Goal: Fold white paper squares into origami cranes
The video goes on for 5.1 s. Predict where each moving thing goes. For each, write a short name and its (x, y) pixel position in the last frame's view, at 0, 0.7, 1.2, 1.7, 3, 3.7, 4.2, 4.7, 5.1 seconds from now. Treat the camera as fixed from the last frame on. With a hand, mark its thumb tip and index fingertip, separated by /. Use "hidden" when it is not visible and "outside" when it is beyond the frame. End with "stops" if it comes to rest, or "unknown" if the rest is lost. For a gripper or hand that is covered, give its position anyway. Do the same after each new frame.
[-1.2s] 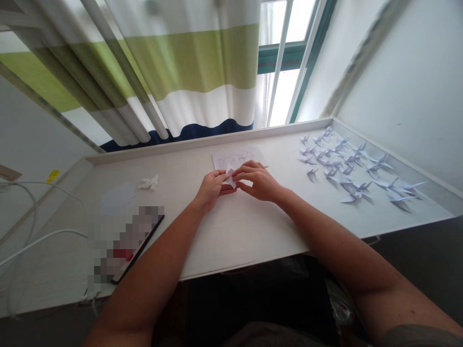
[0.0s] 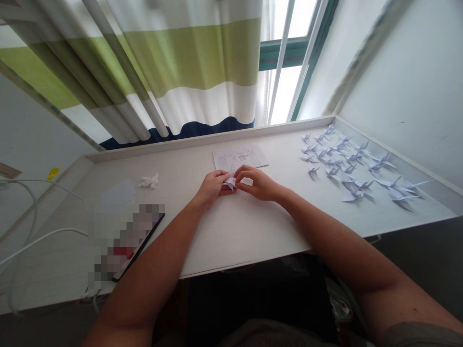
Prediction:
partly folded white origami paper: (230, 182) (233, 167) (233, 170) (233, 173) (236, 173) (234, 176) (236, 177) (238, 176) (242, 174)
left hand: (234, 173)/(232, 176) (242, 174)/(238, 169) (240, 173)/(238, 172) (243, 175)/(241, 175) (232, 174)/(235, 166) (236, 177)/(229, 176) (236, 178)/(235, 173) (234, 178)/(239, 172) (240, 180)/(241, 178)
right hand: (237, 184)/(237, 189) (236, 170)/(238, 173) (235, 168)/(239, 172) (236, 174)/(239, 179) (239, 174)/(238, 166) (235, 178)/(234, 178) (236, 177)/(236, 174) (239, 176)/(240, 175) (242, 176)/(243, 174)

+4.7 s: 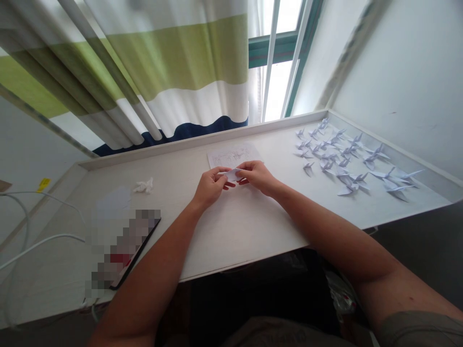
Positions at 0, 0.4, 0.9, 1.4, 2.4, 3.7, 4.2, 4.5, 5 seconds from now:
left hand: (228, 178)/(233, 172) (234, 180)/(235, 178) (231, 174)/(228, 175) (238, 177)/(238, 182) (235, 177)/(235, 175) (236, 175)/(233, 180) (234, 180)/(233, 178) (232, 177)/(233, 178) (223, 169)/(229, 170)
right hand: (233, 175)/(234, 175) (236, 175)/(237, 174) (235, 173)/(238, 173) (234, 177)/(233, 174) (234, 174)/(232, 170) (232, 173)/(233, 173) (235, 168)/(236, 169) (234, 169)/(235, 169) (237, 164)/(237, 164)

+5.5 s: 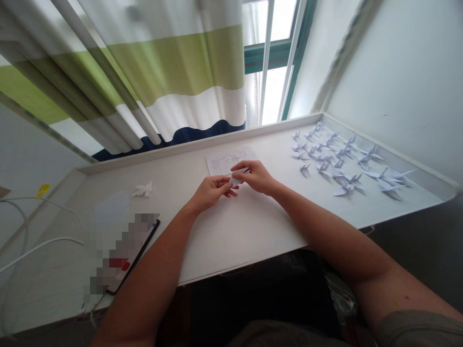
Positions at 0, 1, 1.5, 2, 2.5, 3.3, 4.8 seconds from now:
left hand: (238, 184)/(238, 183) (234, 174)/(234, 180) (236, 183)/(238, 177) (237, 179)/(237, 179) (238, 180)/(235, 181) (240, 183)/(238, 189) (245, 191)/(231, 206)
right hand: (232, 176)/(230, 173) (229, 177)/(229, 168) (230, 176)/(233, 174) (229, 171)/(235, 173) (230, 168)/(237, 175) (228, 168)/(238, 184) (231, 174)/(242, 191)

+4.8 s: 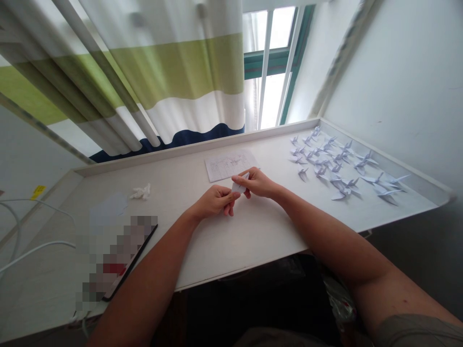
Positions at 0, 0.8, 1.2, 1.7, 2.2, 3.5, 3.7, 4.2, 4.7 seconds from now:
partly folded white origami paper: (239, 184) (237, 187) (234, 186) (234, 186) (229, 175) (228, 189) stops
left hand: (245, 195)/(230, 210) (241, 188)/(238, 189) (239, 184)/(236, 188) (243, 191)/(242, 192) (236, 183)/(225, 179) (225, 192)/(229, 196) (224, 192)/(228, 195) (228, 193)/(229, 196) (228, 192)/(228, 194)
right hand: (230, 178)/(242, 194) (230, 175)/(237, 187) (234, 167)/(234, 178) (229, 171)/(233, 182) (228, 172)/(238, 184) (231, 193)/(230, 196) (231, 193)/(230, 195) (231, 190)/(231, 193) (232, 190)/(234, 192)

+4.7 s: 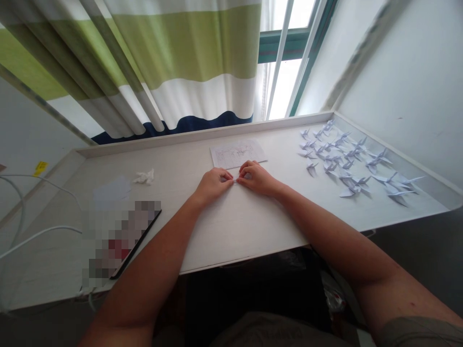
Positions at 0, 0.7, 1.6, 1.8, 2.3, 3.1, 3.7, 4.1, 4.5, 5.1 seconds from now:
left hand: (233, 182)/(233, 184) (234, 180)/(231, 179) (231, 180)/(231, 183) (229, 180)/(231, 183) (230, 180)/(231, 182) (222, 174)/(222, 174) (235, 184)/(235, 185) (235, 185)/(237, 188) (235, 185)/(236, 188) (230, 182)/(233, 183)

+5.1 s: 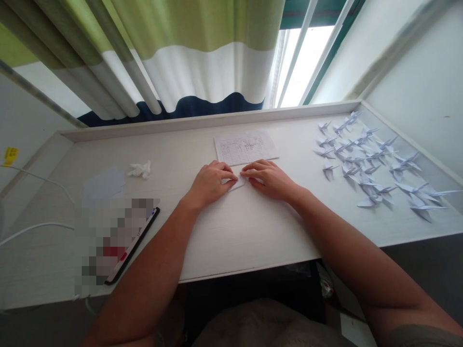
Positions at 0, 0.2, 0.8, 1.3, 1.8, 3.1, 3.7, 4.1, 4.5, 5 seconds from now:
left hand: (236, 181)/(238, 182) (234, 180)/(237, 183) (232, 178)/(238, 182) (237, 185)/(237, 187) (238, 182)/(238, 187) (238, 182)/(237, 179) (238, 182)/(240, 180) (237, 182)/(238, 179) (226, 180)/(238, 175) (231, 184)/(239, 178)
right hand: (250, 179)/(237, 179) (248, 181)/(237, 180) (243, 185)/(233, 183) (241, 185)/(238, 187) (240, 181)/(238, 185) (241, 180)/(244, 183) (246, 178)/(246, 176) (240, 182)/(238, 185) (243, 183)/(237, 181) (246, 191)/(239, 181)

